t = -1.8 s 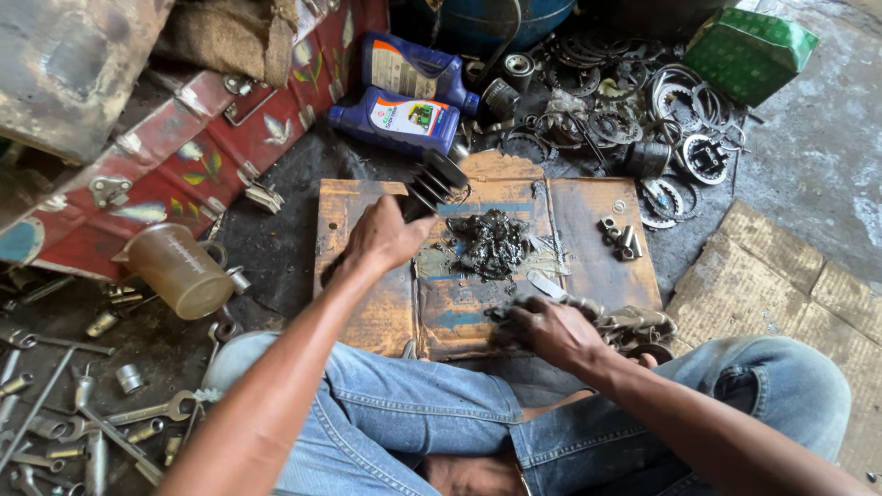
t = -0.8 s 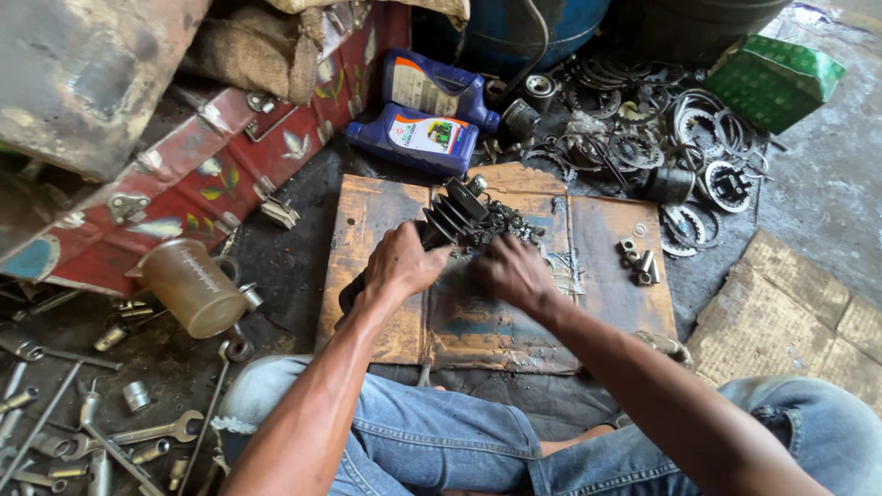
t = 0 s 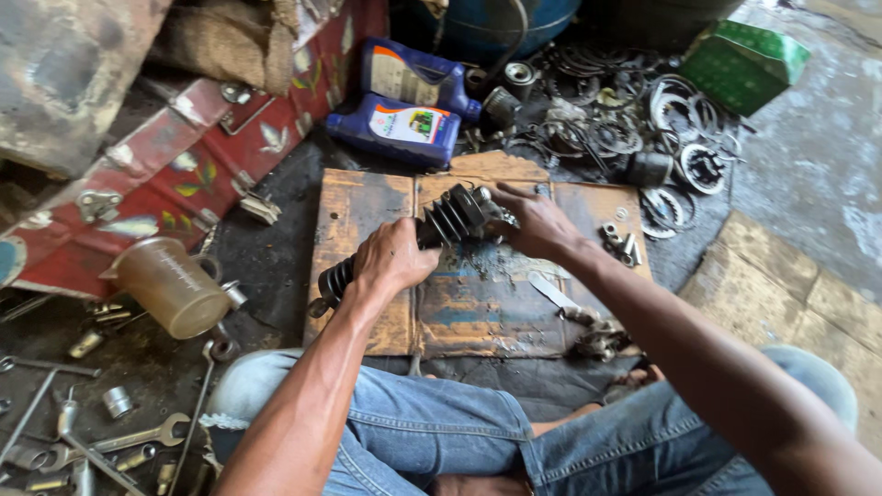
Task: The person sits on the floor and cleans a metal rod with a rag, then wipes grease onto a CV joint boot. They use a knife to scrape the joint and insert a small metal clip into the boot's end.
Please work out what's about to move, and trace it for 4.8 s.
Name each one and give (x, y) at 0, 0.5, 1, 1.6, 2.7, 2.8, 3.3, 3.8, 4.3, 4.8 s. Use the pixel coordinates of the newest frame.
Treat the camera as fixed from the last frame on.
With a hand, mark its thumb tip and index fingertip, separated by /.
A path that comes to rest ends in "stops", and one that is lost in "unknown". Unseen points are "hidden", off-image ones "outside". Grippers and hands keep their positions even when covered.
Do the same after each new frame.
axle shaft with black rubber boots: (402, 248) (401, 266) (401, 267) (440, 297) (443, 294) (446, 294) (441, 292) (443, 274) (439, 276) (444, 295)
crumpled brown rag: (602, 335) (602, 335) (602, 335) (602, 335) (602, 335) (702, 356) (588, 300) (567, 294) (606, 263) (598, 342)
flat steel knife blade: (550, 289) (550, 289) (550, 289) (554, 284) (591, 293) stops
left hand: (429, 255)/(415, 260) (428, 275)/(419, 271) (420, 273)/(411, 272) (453, 312)/(469, 275) (450, 303)/(457, 284) (459, 300)/(464, 286) (456, 295)/(472, 276) (438, 287)/(468, 266) (443, 281)/(467, 272) (454, 297)/(477, 274)
right hand: (497, 223)/(487, 190) (573, 297)/(577, 278) (629, 303)/(632, 313) (566, 289)/(576, 296) (639, 312)/(628, 293) (647, 320)/(636, 306) (561, 297)/(549, 270) (548, 264)/(527, 279) (604, 276)/(607, 236) (587, 321)/(599, 330)

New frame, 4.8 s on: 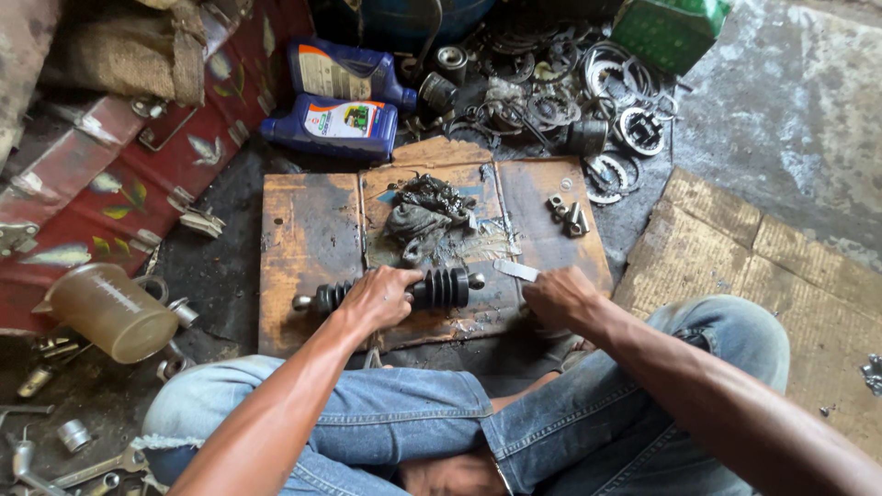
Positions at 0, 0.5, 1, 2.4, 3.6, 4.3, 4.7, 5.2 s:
short steel pin: (575, 212) (575, 212) (570, 207) (473, 276) stops
left hand: (402, 293)/(424, 268) (387, 298)/(411, 273) (387, 298)/(412, 272) (387, 298)/(411, 274) (385, 297)/(409, 277) (388, 296)/(404, 291) (390, 298)/(408, 286) (387, 298)/(412, 278)
right hand: (538, 301)/(550, 308) (577, 280)/(562, 272) (572, 207)/(594, 212) (477, 291)/(487, 265) (470, 291)/(459, 273) (479, 298)/(464, 254) (475, 290)/(456, 274) (488, 235)/(488, 222)

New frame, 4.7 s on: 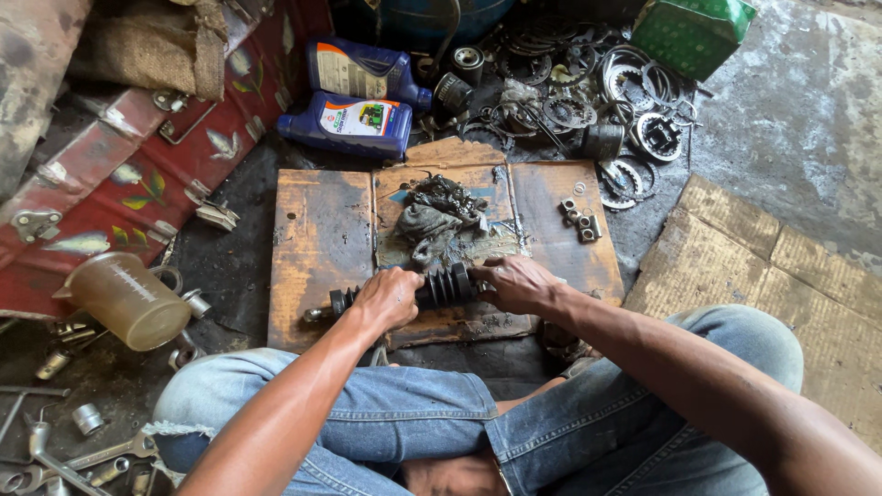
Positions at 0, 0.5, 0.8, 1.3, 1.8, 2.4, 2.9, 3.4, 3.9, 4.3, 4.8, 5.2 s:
small metal block with hole: (566, 207) (566, 207) (566, 207) (556, 205) (477, 256) (472, 271) stops
small metal block with hole: (572, 216) (572, 216) (572, 216) (572, 216) (572, 216) (572, 216) (572, 216) (572, 216) (572, 216) (570, 217) (569, 219) (608, 179)
right hand: (482, 293)/(463, 276) (497, 238)/(497, 225) (559, 207)/(572, 192) (544, 196)/(545, 198) (474, 250)/(475, 255) (470, 265)/(468, 265) (473, 272)/(467, 269) (474, 300)/(467, 272) (482, 286)/(471, 269) (516, 227)/(503, 203) (565, 215)/(567, 203) (605, 178)/(601, 182)

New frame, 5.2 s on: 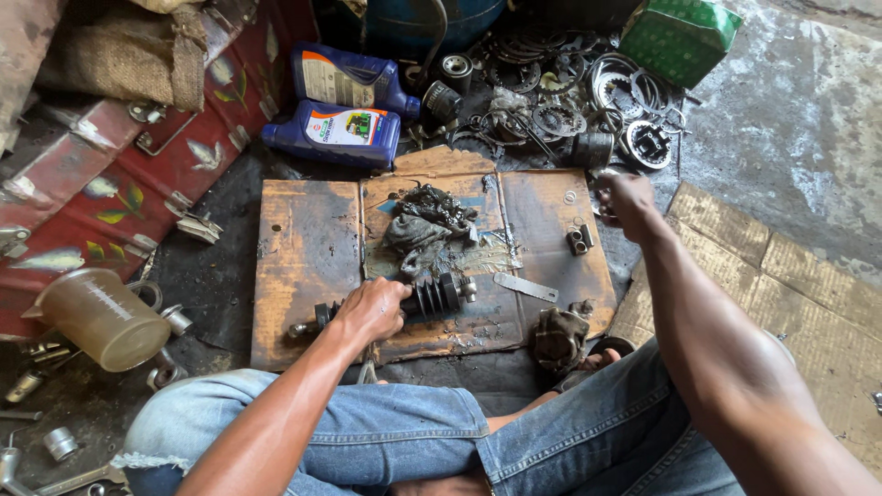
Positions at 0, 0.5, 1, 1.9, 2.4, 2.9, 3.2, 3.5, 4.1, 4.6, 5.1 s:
small metal block with hole: (602, 185) (569, 199) (562, 205) (472, 293) (471, 298) (476, 292) (473, 288) (474, 288) (471, 292) stops
right hand: (599, 184)/(595, 188) (563, 197)/(575, 193) (560, 203)/(576, 207) (473, 307)/(475, 300) (470, 304)/(476, 297) (468, 302)/(487, 291) (471, 301)/(475, 272) (466, 289)/(469, 273) (457, 297)/(462, 276) (476, 301)/(470, 276) (489, 299)/(481, 293)

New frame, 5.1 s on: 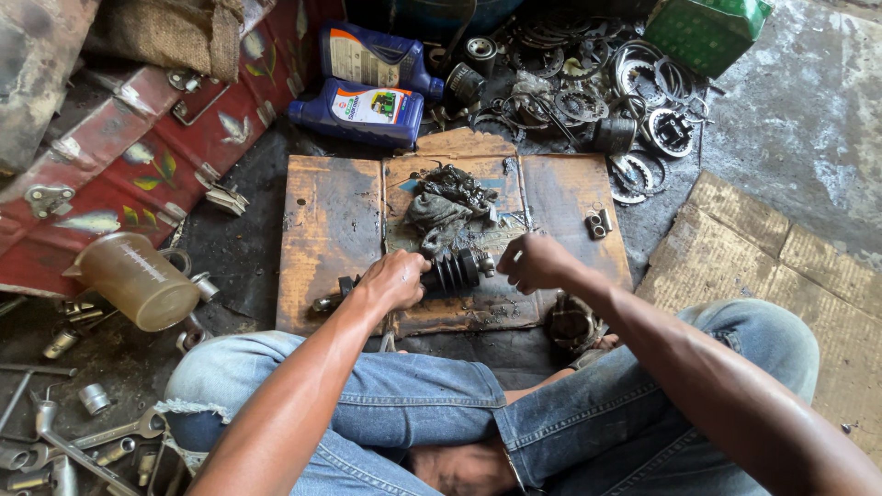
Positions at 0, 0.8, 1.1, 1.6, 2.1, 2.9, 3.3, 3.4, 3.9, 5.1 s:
axle shaft with black rubber boots: (408, 281) (406, 281) (407, 282) (408, 281) (405, 275) (482, 277) (475, 261) (475, 261) (477, 265) (452, 273)
left hand: (406, 286)/(427, 266) (405, 284)/(423, 267) (401, 282)/(421, 266) (404, 284)/(425, 266) (398, 279)/(424, 256) (357, 314)/(347, 294) (365, 297)/(368, 274) (367, 294)/(365, 280) (370, 298)/(367, 287) (363, 289)/(384, 258)
right hand: (510, 275)/(500, 270) (490, 282)/(484, 253) (490, 283)/(484, 253) (488, 283)/(478, 255) (490, 275)/(480, 255) (383, 289)/(393, 276) (383, 299)/(391, 265) (410, 278)/(414, 245) (534, 272)/(520, 230) (602, 213)/(612, 192)

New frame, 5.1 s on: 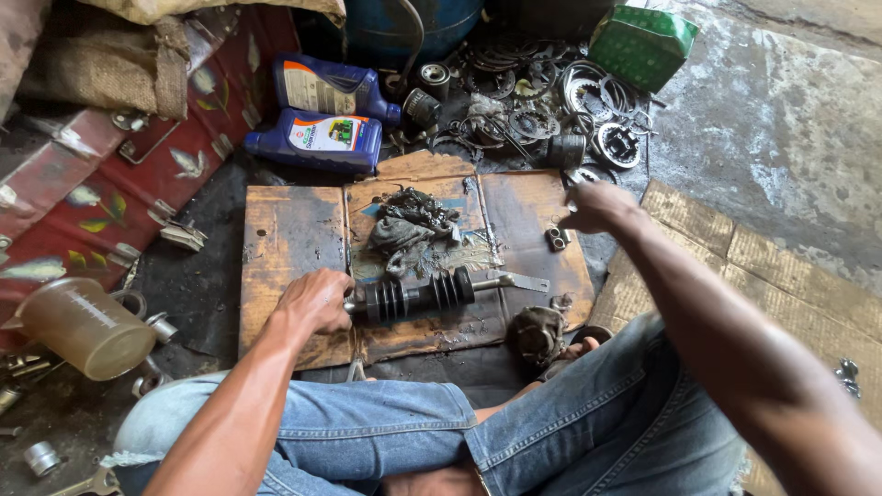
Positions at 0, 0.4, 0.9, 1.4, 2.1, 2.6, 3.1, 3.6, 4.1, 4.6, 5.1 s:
short steel pin: (565, 234) (561, 230) (556, 224) (537, 247) (510, 281) stops
right hand: (560, 226)/(568, 206) (555, 229)/(562, 225) (555, 220)/(564, 225) (548, 259)/(558, 265) (514, 295)/(515, 257) (516, 284)/(491, 256) (513, 283)/(499, 266) (512, 285)/(494, 274) (510, 280)/(495, 273) stops

